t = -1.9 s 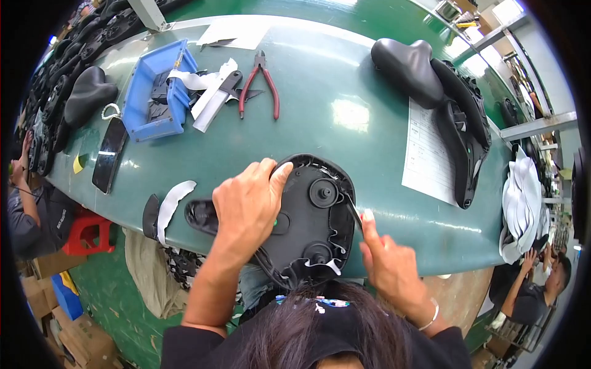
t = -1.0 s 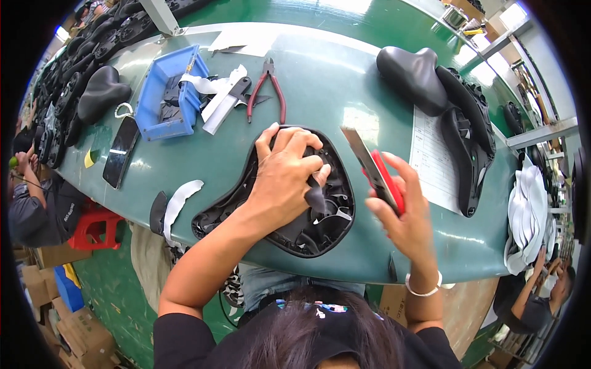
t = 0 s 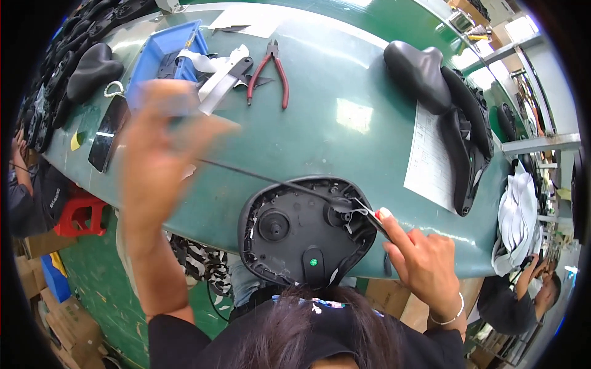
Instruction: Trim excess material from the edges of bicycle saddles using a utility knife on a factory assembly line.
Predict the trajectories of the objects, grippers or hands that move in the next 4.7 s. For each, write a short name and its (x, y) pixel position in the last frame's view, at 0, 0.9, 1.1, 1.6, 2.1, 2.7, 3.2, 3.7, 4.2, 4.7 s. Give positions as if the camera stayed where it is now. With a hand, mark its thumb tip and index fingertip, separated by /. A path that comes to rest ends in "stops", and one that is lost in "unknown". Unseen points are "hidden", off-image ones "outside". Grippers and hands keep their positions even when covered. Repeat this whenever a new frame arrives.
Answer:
red utility knife: (377, 221) (453, 196) (446, 140) (410, 137) (402, 184) (366, 229) (429, 157) (390, 192) (362, 195) (377, 164)
black bicycle saddle: (307, 232) (304, 182) (325, 11) outside outside outside outside hidden hidden hidden
black bicycle saddle: (418, 74) (418, 74) (418, 74) (408, 79) (290, 167) (294, 178) (280, 196) (288, 203) (299, 190) (304, 172)
black and white trim strip: (231, 168) (315, 103) (324, 97) (290, 181) hidden hidden hidden hidden hidden hidden
black and white trim strip: hidden hidden hidden hidden hidden hidden (367, 181) (322, 199) (286, 103) (290, 119)
left hand: (255, 144)/(230, 132) (301, 117)/(293, 115) (321, 119)/(311, 118) (305, 112)/(305, 111) (303, 87)/(290, 90) (289, 109)/(274, 113) (229, 156)/(211, 145) (331, 178)/(310, 182) (311, 130)/(304, 149) (241, 79)/(287, 92)
right hand: (390, 250)/(383, 215) (428, 202)/(440, 191) (438, 136)/(444, 123) (398, 146)/(404, 120) (391, 206)/(403, 167) (359, 251)/(372, 218) (413, 152)/(420, 135) (384, 211)/(392, 170) (368, 224)/(375, 182) (397, 183)/(385, 152)

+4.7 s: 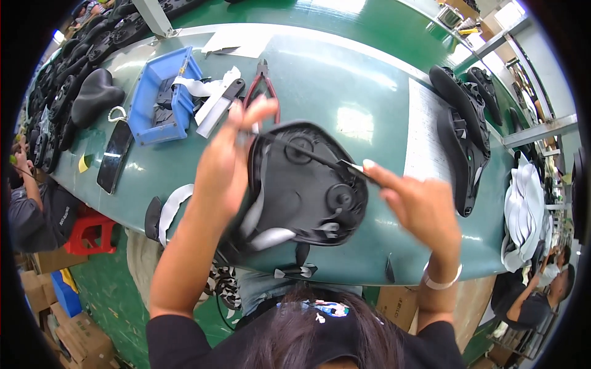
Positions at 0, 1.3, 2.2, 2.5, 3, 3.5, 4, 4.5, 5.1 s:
red utility knife: (368, 175) (399, 257) (417, 224) (402, 247) (384, 249) (396, 257) (468, 173) (419, 44) (407, 47)
black bicycle saddle: (297, 189) (352, 251) (314, 241) (316, 242) (327, 241) (323, 229) (321, 40) outside outside
black bicycle saddle: (486, 90) (486, 90) (486, 90) (486, 90) (486, 90) (486, 90) (486, 90) (456, 52) (400, 22)
black and white trim strip: (277, 140) hidden (308, 143) (308, 143) (308, 143) (308, 143) (308, 143) hidden hidden
black and white trim strip: hidden hidden hidden hidden (364, 191) (259, 76) (306, 186) hidden hidden
left hand: (228, 107)/(273, 114) (265, 11)/(279, 24) (381, 240)/(358, 222) (364, 231)/(355, 223) (361, 190)/(360, 185) (235, 96)/(235, 94) (284, 60)/(291, 69) (336, 108)/(332, 119) (311, 86)/(312, 99)
right hand: (389, 192)/(374, 162) (400, 277)/(409, 243) (408, 242)/(423, 207) (404, 269)/(409, 233) (385, 281)/(394, 242) (384, 273)/(410, 238) (451, 171)/(459, 159) (406, 40)/(412, 36) (398, 41)/(400, 43)

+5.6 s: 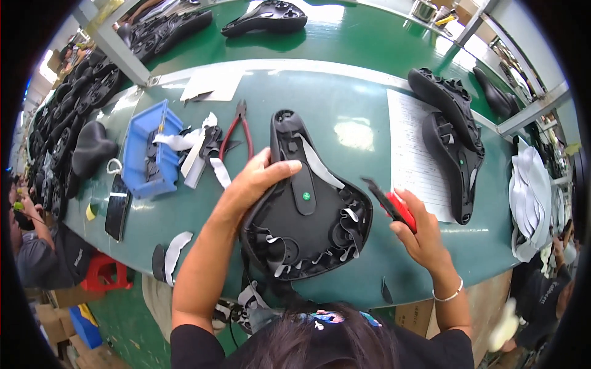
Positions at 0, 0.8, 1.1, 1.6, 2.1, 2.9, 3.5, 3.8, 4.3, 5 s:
red utility knife: (395, 208) (394, 228) (398, 186) (367, 220) (361, 229) (355, 253) (368, 233) (363, 229) (377, 216) (369, 308)
black bicycle saddle: (305, 212) (286, 245) (292, 244) (295, 241) (292, 245) (291, 248) (295, 241) (300, 232) (317, 255) (309, 273)
black and white trim strip: hidden hidden (364, 194) (334, 192) (318, 136) (288, 159) (298, 189) (322, 166) (275, 191) (227, 240)
left hand: (299, 164)/(297, 160) (258, 212)/(253, 195) (259, 232)/(224, 204) (332, 207)/(318, 216) (286, 181)/(286, 186) (261, 141)/(259, 176) (318, 217)/(308, 211) (314, 216)/(311, 211) (271, 192)/(279, 221) (47, 263)/(61, 269)
right hand: (385, 224)/(396, 188) (369, 252)/(392, 213) (381, 205)/(390, 170) (378, 237)/(368, 205) (365, 250)/(368, 216) (364, 279)/(364, 246) (370, 247)/(366, 217) (371, 246)/(366, 215) (385, 227)/(368, 203) (363, 323)/(374, 292)

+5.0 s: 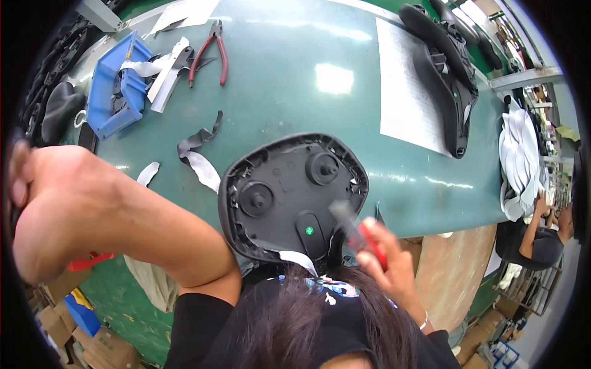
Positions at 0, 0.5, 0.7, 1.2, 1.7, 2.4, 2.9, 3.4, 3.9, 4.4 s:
red utility knife: (365, 240) (373, 104) (381, 121) (490, 57) (431, 65) (387, 136) (356, 149) (342, 125) (352, 119) (354, 163)
black bicycle saddle: (294, 198) (292, 160) (300, 170) outside stops
black bicycle saddle: (440, 42) (440, 42) (440, 42) (440, 42) (382, 28) (266, 141) (271, 136) (261, 164) (271, 171) (278, 164)
black and white trim strip: hidden hidden hidden hidden hidden hidden hidden hidden (328, 133) (278, 74)
right hand: (358, 258)/(370, 221) (344, 124)/(378, 86) (356, 141)/(386, 100) (475, 49)/(483, 46) (424, 47)/(413, 50) (377, 154)/(391, 110) (369, 177)/(360, 137) (335, 149)/(348, 97) (334, 151)/(345, 103) (364, 199)/(364, 156)

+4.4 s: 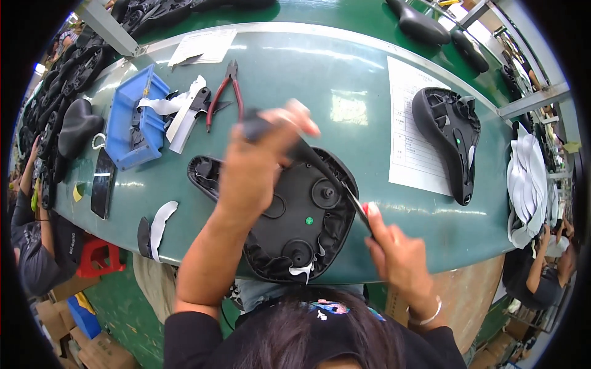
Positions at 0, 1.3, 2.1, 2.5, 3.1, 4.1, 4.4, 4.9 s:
red utility knife: (362, 212) (393, 226) (391, 244) (381, 274) (440, 48) (384, 232) (392, 177) (365, 243)
black bicycle saddle: (291, 212) (318, 241) (324, 247) outside stops
black bicycle saddle: (420, 25) (420, 25) (420, 25) (420, 25) (420, 25) (293, 161) (297, 169) (282, 206)
black and white trim strip: (291, 143) (289, 195) (309, 161) (107, 155) (339, 274) stops
left hand: (295, 105)/(303, 133) (279, 199)/(278, 179) (250, 85)/(274, 98) (126, 160)/(118, 140) (332, 206)/(334, 199) (269, 101)/(281, 107) (304, 108)/(295, 105) (249, 155)/(246, 143)
right hand: (370, 245)/(372, 207) (414, 249)/(402, 216) (401, 275)/(400, 242) (374, 292)/(382, 265) (424, 45)/(428, 39) (367, 250)/(366, 224) (392, 197)/(380, 166) (360, 257)/(377, 222)

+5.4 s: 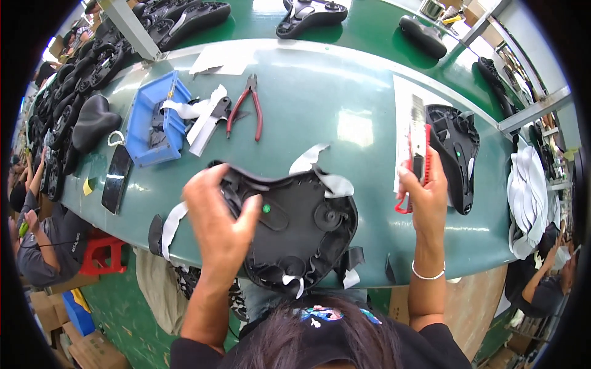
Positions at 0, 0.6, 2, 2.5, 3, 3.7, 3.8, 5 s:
red utility knife: (416, 161) (363, 205) (375, 232) (358, 215) (366, 191) (389, 232) (386, 242) (445, 186)
black bicycle saddle: (294, 224) (296, 224) (288, 227) (292, 220) (306, 208) (313, 257) (309, 259) (265, 3)
black and white trim strip: (336, 184) (322, 174) (328, 195) (322, 209) (335, 143) (215, 180) (127, 151) (364, 217)
left hand: (259, 202)/(227, 175) (329, 198)/(309, 213) (328, 190)/(308, 190) (314, 149)/(320, 165) (313, 172)/(307, 169) (115, 167)/(146, 199) (84, 164)/(109, 188) (321, 229)/(339, 220)
right hand: (392, 173)/(402, 146) (379, 230)/(368, 194) (373, 248)/(377, 209) (360, 249)/(368, 210) (381, 211)/(372, 180) (402, 246)/(380, 220) (402, 262)/(383, 235) (430, 188)/(446, 169)

